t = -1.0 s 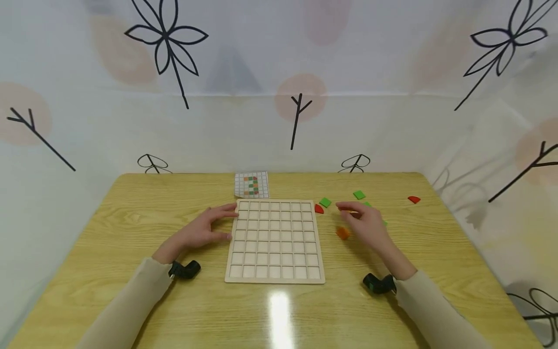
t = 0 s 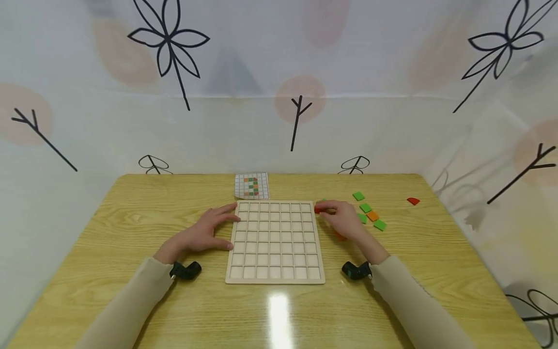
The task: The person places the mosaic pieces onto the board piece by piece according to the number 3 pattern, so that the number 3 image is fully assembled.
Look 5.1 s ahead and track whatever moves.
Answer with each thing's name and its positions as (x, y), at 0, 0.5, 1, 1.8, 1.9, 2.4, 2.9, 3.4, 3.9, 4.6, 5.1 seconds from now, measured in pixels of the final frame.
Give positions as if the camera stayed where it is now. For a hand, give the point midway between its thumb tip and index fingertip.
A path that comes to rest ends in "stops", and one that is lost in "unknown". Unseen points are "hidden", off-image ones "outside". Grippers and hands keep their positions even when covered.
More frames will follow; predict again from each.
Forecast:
red quarter-circle mosaic tile: (317, 210) (318, 212) (318, 211) (318, 211) (316, 211) (300, 211) (288, 211) (286, 212) stops
right hand: (326, 211) (325, 214) (326, 215) (324, 213) (321, 213) (305, 214) (291, 215) stops

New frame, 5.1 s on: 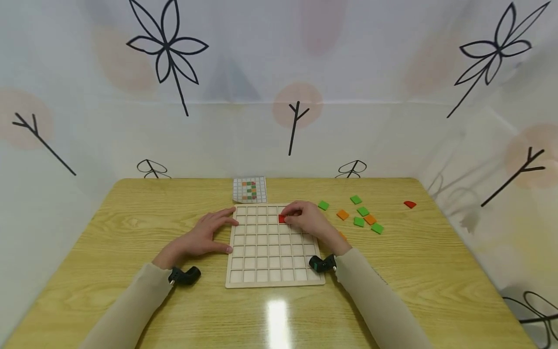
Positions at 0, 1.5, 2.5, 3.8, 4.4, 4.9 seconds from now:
green square mosaic tile: (323, 206) (323, 206) (323, 205) (322, 204) (317, 203) (301, 210)
right hand: (291, 218) (332, 204) (331, 204) (330, 202) (324, 202) (306, 211)

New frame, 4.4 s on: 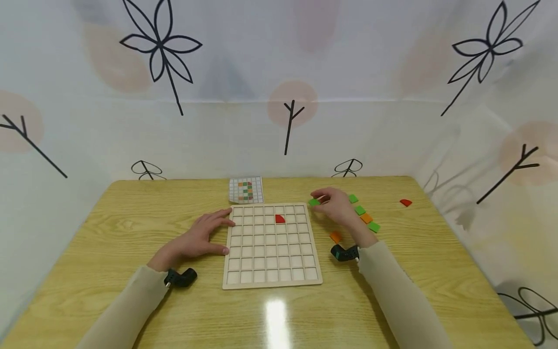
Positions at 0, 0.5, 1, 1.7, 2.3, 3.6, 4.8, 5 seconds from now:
green square mosaic tile: (314, 203) (297, 209) (280, 213) (271, 218) stops
right hand: (321, 202) (303, 211) (287, 214) (279, 217) (278, 220) (277, 220) (286, 209) (293, 208)

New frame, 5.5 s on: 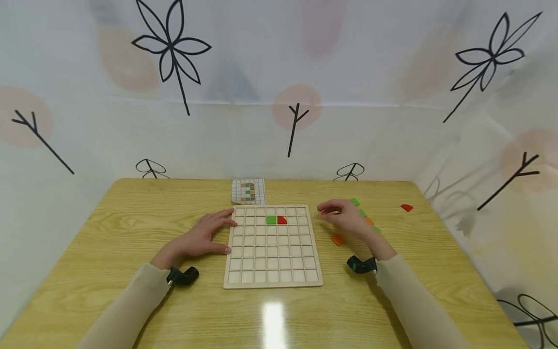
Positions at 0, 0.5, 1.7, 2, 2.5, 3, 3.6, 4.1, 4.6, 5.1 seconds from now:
orange square mosaic tile: (338, 239) (338, 239) (337, 241) (337, 240) (336, 239) (331, 235) (313, 228) (291, 223) (274, 220) (261, 220)
right hand: (328, 214) (345, 234) (344, 239) (342, 240) (341, 241) (337, 237) (317, 230) (294, 227) (278, 221) (266, 221)

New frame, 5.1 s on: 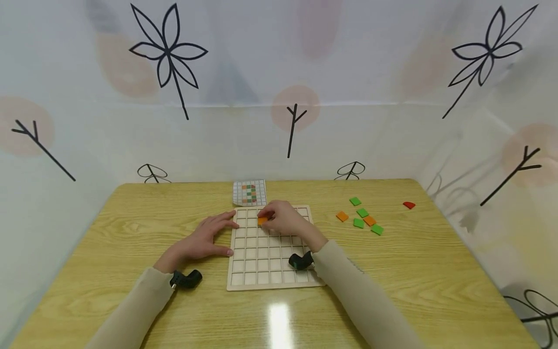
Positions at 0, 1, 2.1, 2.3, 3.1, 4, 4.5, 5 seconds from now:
right hand: (267, 222) (267, 222) (273, 213) (280, 210) (333, 204) (366, 222) stops

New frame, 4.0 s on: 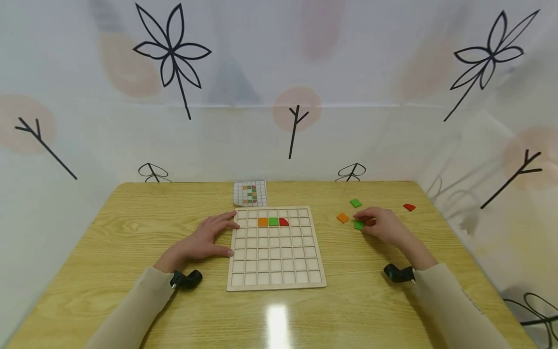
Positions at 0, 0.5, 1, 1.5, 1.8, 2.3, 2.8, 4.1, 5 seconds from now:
green square mosaic tile: (359, 225) (358, 225) (358, 225) (361, 221) (357, 219) (334, 221) (308, 225) (286, 231) (285, 233)
right hand: (366, 224) (366, 226) (365, 225) (368, 222) (365, 219) (341, 222) (315, 227) (293, 233) (292, 234)

